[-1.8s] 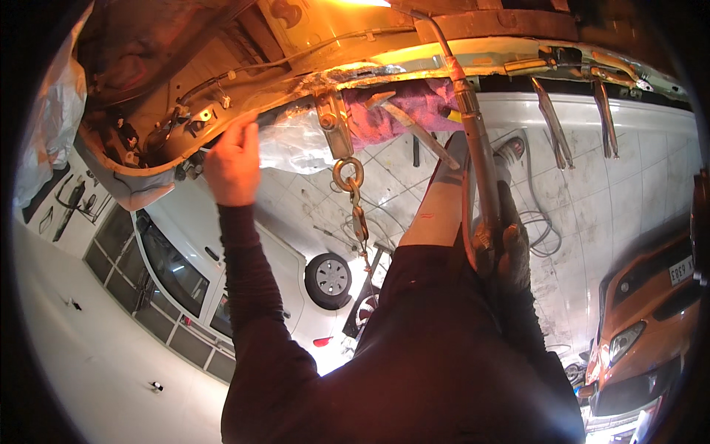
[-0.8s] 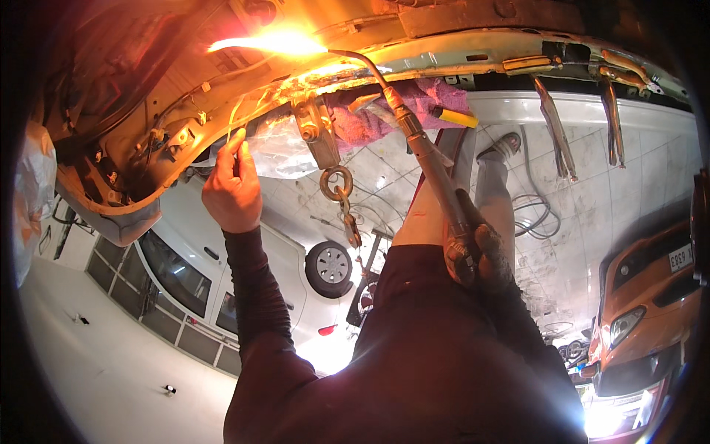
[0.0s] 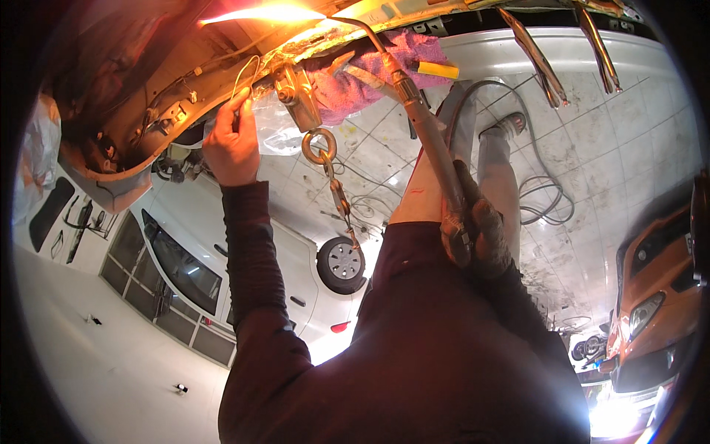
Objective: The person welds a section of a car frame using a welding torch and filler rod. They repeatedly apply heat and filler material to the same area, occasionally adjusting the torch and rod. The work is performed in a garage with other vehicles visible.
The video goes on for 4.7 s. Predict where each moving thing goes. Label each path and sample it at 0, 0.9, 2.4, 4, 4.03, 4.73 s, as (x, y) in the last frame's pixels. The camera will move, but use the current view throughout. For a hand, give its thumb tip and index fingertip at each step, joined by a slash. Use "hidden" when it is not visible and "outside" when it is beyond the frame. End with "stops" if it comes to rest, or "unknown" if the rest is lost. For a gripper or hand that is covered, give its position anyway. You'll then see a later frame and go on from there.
gas welding torch: (424, 124) (427, 134) (425, 119) (416, 44) (414, 46) (402, 51)
thin bent filler wire: (240, 80) (304, 178) (264, 127) (274, 124) (276, 122) (278, 134)
left hand: (243, 104)/(240, 93) (309, 200)/(299, 191) (274, 160)/(267, 151) (292, 152)/(286, 143) (293, 151)/(288, 141) (286, 164)/(285, 157)
right hand: (487, 203)/(452, 171) (457, 204)/(453, 162) (445, 228)/(454, 186) (490, 160)/(505, 95) (489, 160)/(502, 96) (498, 110)/(467, 53)

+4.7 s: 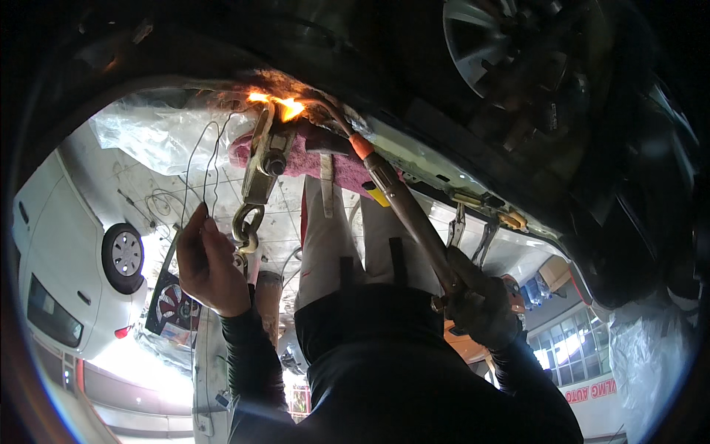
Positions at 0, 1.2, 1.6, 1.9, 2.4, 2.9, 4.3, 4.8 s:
thin bent filler wire: (203, 169) (210, 154) (202, 147) (207, 149) (203, 142) (204, 146) (205, 140) (207, 137)
left hand: (206, 222)/(200, 206) (213, 199)/(208, 181) (203, 188)/(202, 172) (207, 192)/(206, 175) (202, 184)/(201, 165) (201, 187)/(199, 170) (202, 183)/(201, 165) (204, 182)/(203, 165)
right hand: (448, 300)/(448, 253) (441, 290)/(440, 237) stops

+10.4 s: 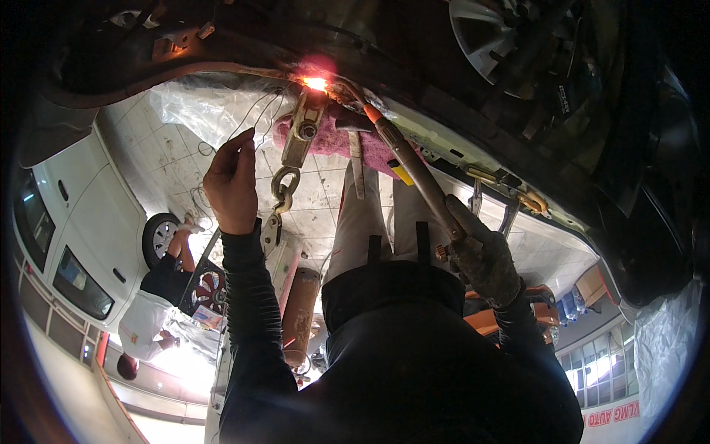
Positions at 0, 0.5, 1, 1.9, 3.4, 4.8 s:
left hand: (247, 146)/(249, 135) (246, 147)/(248, 136) (242, 151)/(242, 139) (240, 151)/(241, 140) (233, 143)/(235, 128) (235, 138)/(235, 126)

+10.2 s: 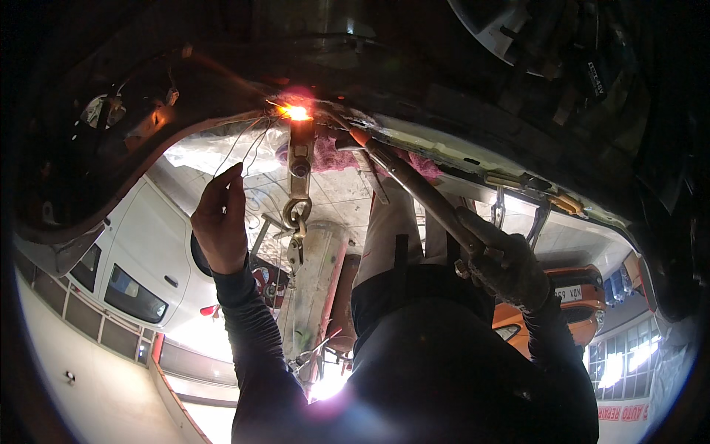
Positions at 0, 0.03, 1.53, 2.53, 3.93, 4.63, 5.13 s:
gas welding torch: (405, 175) (405, 176) (538, 175) (502, 270) (390, 203) (394, 213) (414, 216)
thin bent filler wire: (243, 142) (243, 142) (234, 193) (327, 229) (331, 211) (329, 211) (297, 245)
left hand: (236, 181)/(237, 166) (236, 181)/(237, 166) (229, 242)/(224, 223) (320, 250)/(319, 233) (317, 245)/(317, 229) (310, 245)/(311, 229) (279, 235)/(274, 209)
right hand: (471, 258)/(462, 211) (471, 258)/(461, 212) (527, 268)/(540, 222) (466, 334)/(486, 294) (386, 282)/(398, 253) (386, 297)/(408, 266) (406, 295)/(413, 260)

